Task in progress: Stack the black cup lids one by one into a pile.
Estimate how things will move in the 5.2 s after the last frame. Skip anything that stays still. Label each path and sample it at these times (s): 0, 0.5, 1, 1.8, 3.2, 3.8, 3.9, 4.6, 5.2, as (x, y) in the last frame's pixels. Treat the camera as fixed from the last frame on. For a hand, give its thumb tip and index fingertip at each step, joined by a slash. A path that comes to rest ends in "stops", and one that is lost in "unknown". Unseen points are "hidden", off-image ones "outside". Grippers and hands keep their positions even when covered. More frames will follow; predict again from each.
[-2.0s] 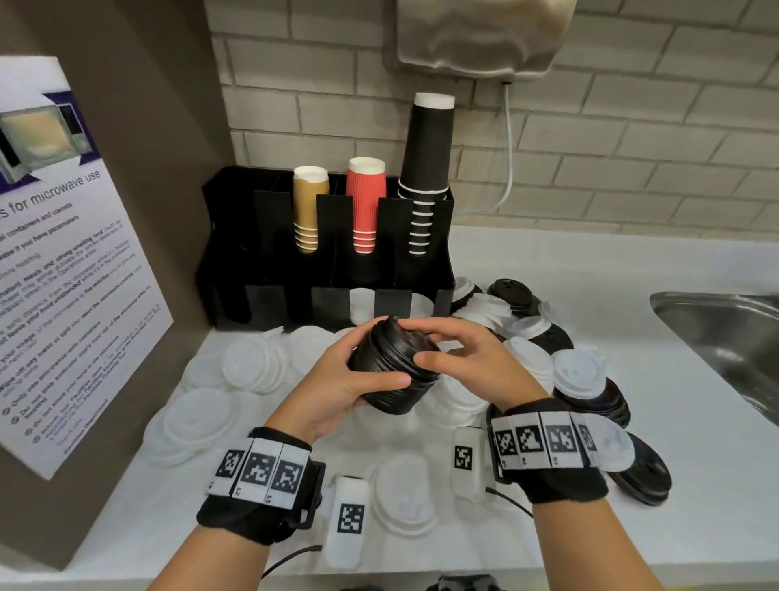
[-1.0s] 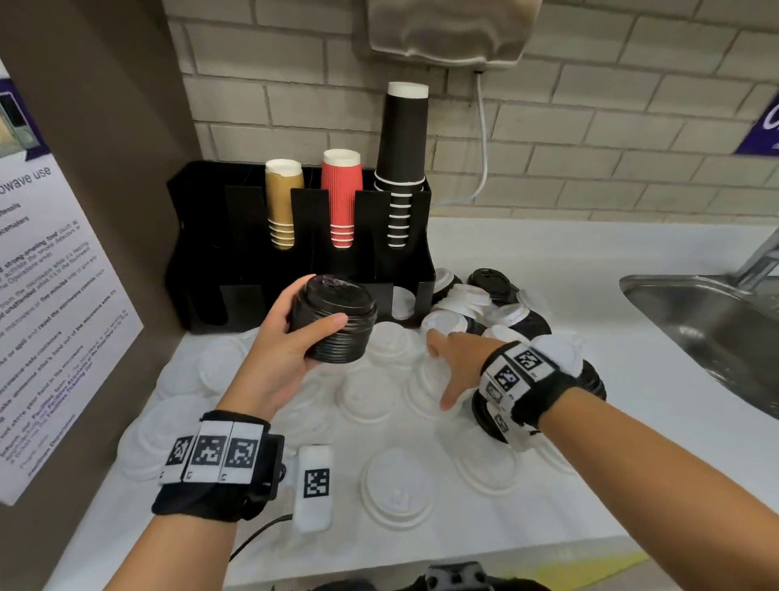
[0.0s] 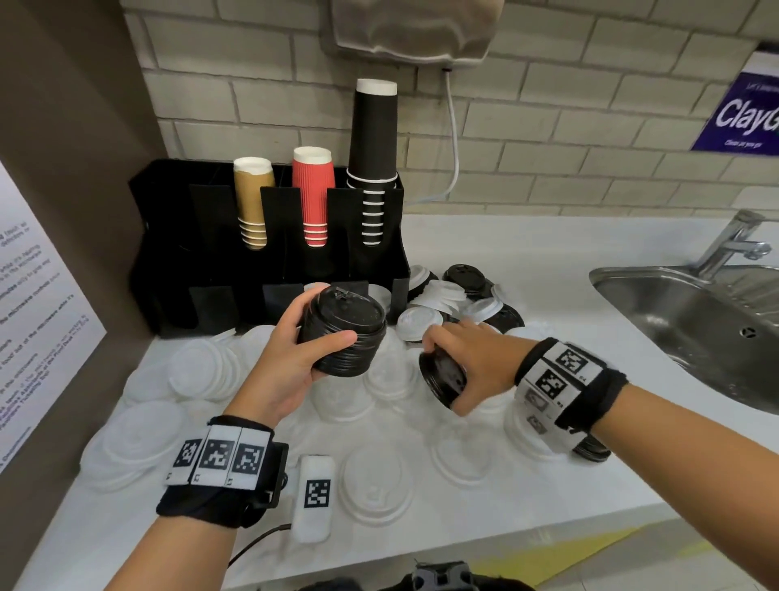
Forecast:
stack of black cup lids: (342, 333) (364, 354) (366, 358) (346, 319) (300, 322) (300, 327) (300, 327) (352, 336) (364, 344)
black cup lid: (442, 377) (396, 320) (378, 333) hidden hidden hidden hidden hidden hidden
black cup lid: (437, 329) (437, 329) (437, 329) (437, 329) (437, 329) (440, 338) (440, 339) (431, 285) (375, 307)
small white cup lid: (419, 323) (419, 323) (419, 323) (419, 323) (419, 323) (401, 327) (403, 328) hidden hidden
left hand: (352, 338)/(339, 286) (376, 369)/(367, 306) (374, 363)/(368, 314) (355, 323)/(341, 270) (306, 324)/(290, 273) (307, 334)/(291, 278) (307, 335)/(292, 279) (360, 341)/(345, 287) (382, 354)/(363, 295)
right hand: (450, 411)/(428, 354) (396, 333)/(380, 288) (387, 346)/(357, 300) (438, 298)/(429, 279) (450, 312)/(444, 312) (413, 359)/(410, 311) (419, 357)/(412, 310) (422, 302)/(415, 256) (389, 337)/(355, 293)

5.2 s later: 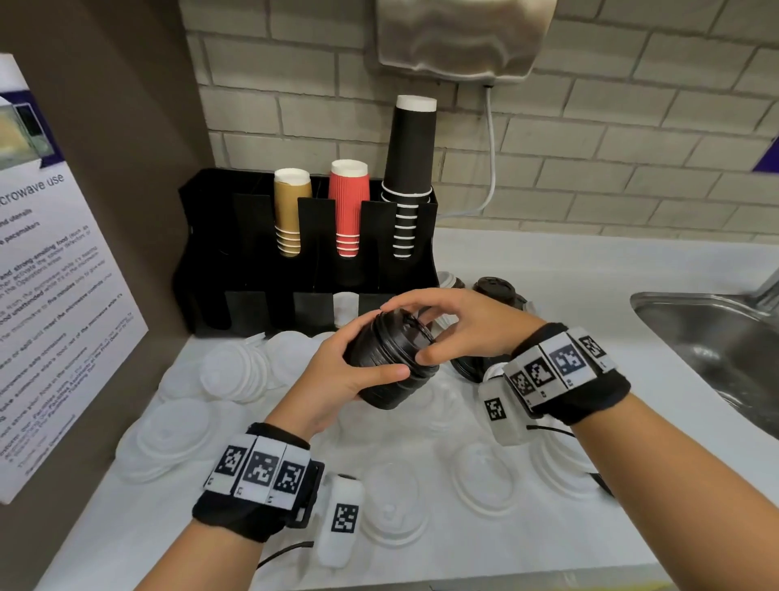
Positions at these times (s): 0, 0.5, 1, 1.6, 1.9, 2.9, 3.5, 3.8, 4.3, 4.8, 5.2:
stack of black cup lids: (389, 361) (389, 355) (364, 338) (357, 337) (361, 339) (372, 363) (376, 364) (376, 359) (354, 340) (348, 344) (364, 355)
black cup lid: hidden hidden (470, 356) (465, 356) (462, 328) (384, 344) (388, 345) (389, 338) hidden hidden hidden
black cup lid: hidden hidden hidden hidden (468, 369) (468, 369) (468, 369) (468, 369) (470, 358) (469, 341) (390, 315)
left hand: (407, 372)/(391, 310) (415, 366)/(394, 303) (378, 350)/(360, 291) (370, 349)/(353, 290) (376, 349)/(359, 291) (393, 377)/(378, 309) (399, 380)/(385, 310) (406, 374)/(386, 311) (369, 354)/(349, 290) (362, 358)/(346, 294) (382, 370)/(371, 302)
right hand: (416, 355)/(383, 308) (409, 354)/(390, 302) (463, 374)/(471, 338) (472, 397)/(478, 330) (445, 352)/(459, 297) (388, 352)/(372, 302) (390, 355)/(371, 308) (387, 351)/(375, 305) (452, 361)/(470, 335) (453, 342)/(461, 318) (400, 311)/(377, 289)

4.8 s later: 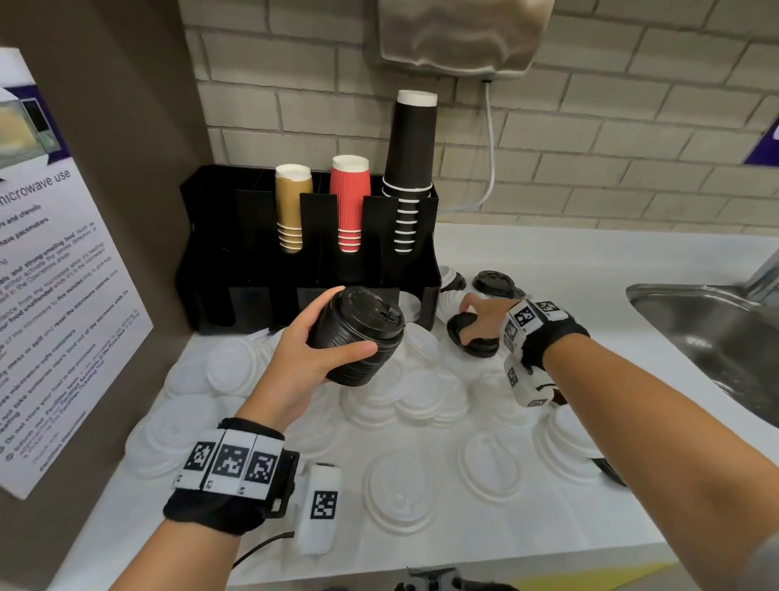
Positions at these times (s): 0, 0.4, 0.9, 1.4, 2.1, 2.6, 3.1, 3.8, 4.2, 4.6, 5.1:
stack of black cup lids: (357, 336) (374, 347) (383, 362) (395, 357) (395, 335) (386, 336) (407, 341) (425, 363) (427, 360) (412, 341) (405, 339)
black cup lid: (471, 334) (398, 307) (397, 338) (410, 335) hidden hidden hidden hidden hidden hidden hidden
black cup lid: (610, 472) (610, 472) (610, 472) (610, 472) (610, 472) (610, 472) (622, 433) (469, 336) (466, 332) hidden hidden
white cup lid: (577, 431) (577, 431) (577, 431) (577, 431) (600, 434) (575, 449) stops
left hand: (372, 350)/(353, 287) (392, 360)/(379, 295) (398, 377)/(386, 310) (419, 371)/(390, 299) (405, 350)/(397, 293) (395, 348)/(386, 289) (419, 357)/(410, 298) (442, 378)/(426, 311) (434, 352)/(422, 309) (404, 330)/(410, 306) (390, 324)/(401, 309)
right hand: (456, 334)/(462, 311) (408, 303)/(385, 282) (396, 345)/(375, 308) (405, 347)/(385, 308) (588, 462)/(559, 400) (572, 439)/(561, 387) (612, 472)/(580, 407) (444, 374)/(415, 305) (447, 372)/(415, 303) (510, 312)/(496, 295) (556, 405)/(562, 348)

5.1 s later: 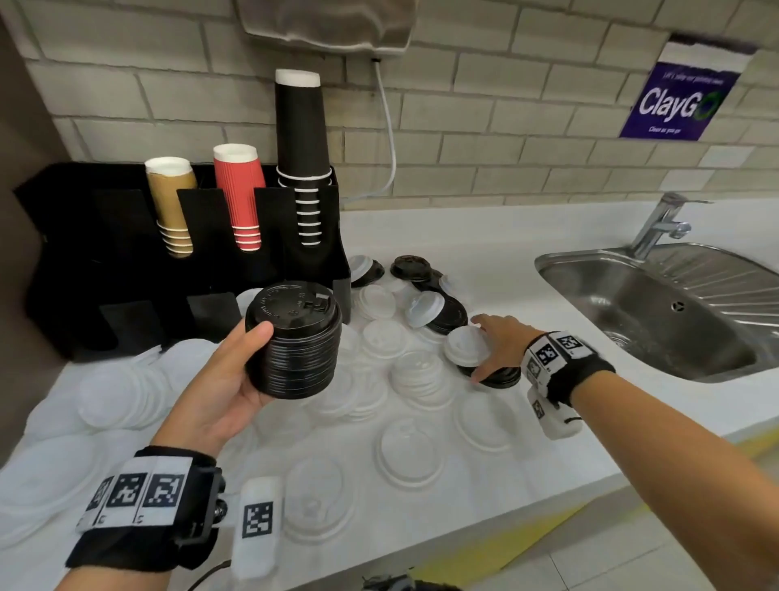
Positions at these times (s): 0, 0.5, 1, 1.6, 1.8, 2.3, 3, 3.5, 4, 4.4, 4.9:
stack of black cup lids: (293, 340) (276, 342) (276, 344) (303, 351) (308, 352) (297, 354) (277, 339) (282, 347) (298, 355) (292, 359) (252, 334)
black cup lid: (493, 372) (493, 372) (483, 361) (320, 298) (260, 308) (239, 315) hidden hidden hidden hidden hidden
black cup lid: hidden hidden hidden hidden hidden hidden (492, 367) (465, 314) (313, 315) (304, 322) hidden
white cup lid: (467, 346) (453, 327) (382, 352) hidden hidden hidden hidden hidden hidden hidden hidden
left hand: (271, 326)/(288, 308) (249, 328)/(268, 308) (249, 331)/(269, 312) (287, 339)/(296, 310) (301, 342)/(298, 308) (277, 336)/(293, 308) (250, 330)/(267, 303) (257, 335)/(274, 307) (286, 336)/(289, 308) (271, 336)/(283, 306) (212, 322)/(238, 301)
right hand: (470, 380)/(474, 324) (453, 350)/(445, 302) (473, 379)/(461, 334) (360, 312)/(340, 272) (326, 325)/(292, 280) (308, 344)/(270, 293) (479, 374)/(476, 341) (460, 327)/(443, 295) (322, 332)/(288, 281) (311, 342)/(272, 291) (425, 296)/(418, 278)

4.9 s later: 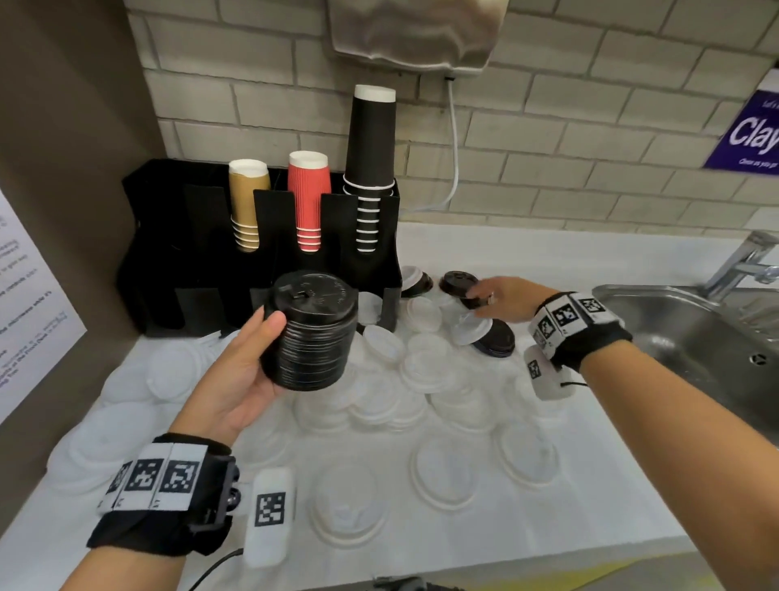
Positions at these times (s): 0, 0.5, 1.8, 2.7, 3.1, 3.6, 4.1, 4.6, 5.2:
stack of black cup lids: (309, 331) (294, 330) (339, 331) (338, 332) (328, 316) (325, 318) (341, 317) (336, 316) (313, 278)
black cup lid: (494, 339) (484, 338) (356, 295) (354, 301) hidden hidden hidden hidden hidden
black cup lid: hidden hidden hidden hidden (484, 335) (474, 311) (361, 285) (353, 285) hidden
left hand: (276, 316)/(301, 299) (265, 317)/(285, 303) (327, 317)/(331, 290) (325, 314)/(332, 289) (307, 303)/(319, 280) (307, 304)/(318, 281) (327, 306)/(331, 280) (321, 295)/(330, 276) (282, 260)/(304, 262)
right hand: (476, 314)/(469, 295) (446, 337)/(444, 292) (366, 312)/(337, 264) (361, 327)/(323, 275) (463, 316)/(462, 299) (459, 314)/(459, 289) (371, 306)/(345, 255) (355, 315)/(325, 260) (443, 278)/(456, 262)

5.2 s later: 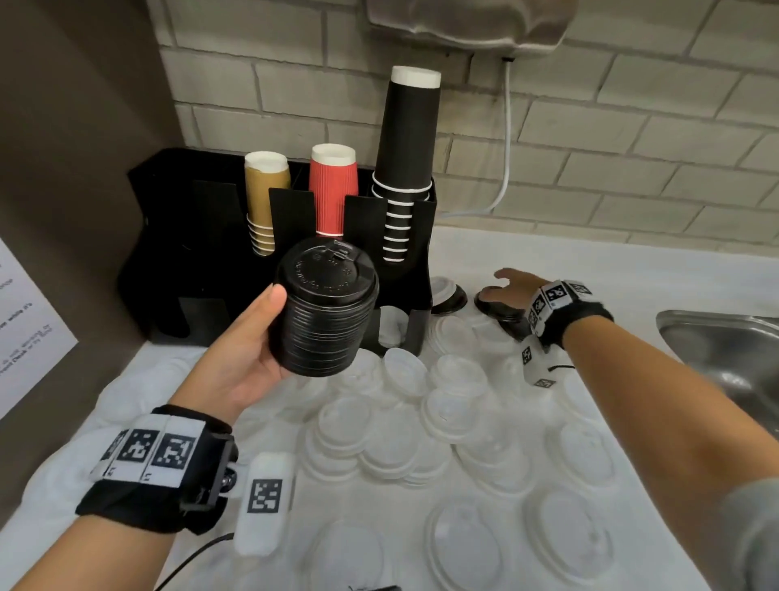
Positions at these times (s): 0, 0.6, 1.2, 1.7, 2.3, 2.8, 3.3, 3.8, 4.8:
stack of black cup lids: (323, 308) (338, 321) (359, 352) (355, 357) (357, 330) (348, 321) (372, 342) (371, 367) (358, 333)
black cup lid: (498, 302) (487, 253) (382, 313) (373, 321) hidden hidden hidden hidden hidden
black cup lid: (516, 325) hidden hidden hidden (517, 326) (512, 320) (463, 266) (396, 325) (364, 290)
left hand: (281, 293)/(316, 281) (310, 304)/(336, 298) (335, 328)/(352, 302) (331, 334)/(351, 306) (321, 314)/(351, 301) (314, 309)/(341, 298) (344, 326)/(362, 306) (353, 348)/(361, 313) (319, 312)/(352, 299)
right hand: (480, 296)/(496, 277) (478, 241)/(487, 225) (384, 336)/(357, 272) (372, 348)/(342, 279) (506, 309)/(515, 301) (494, 313)/(523, 292) (464, 261)/(463, 233) (404, 345)/(363, 288) (366, 297)/(337, 242)

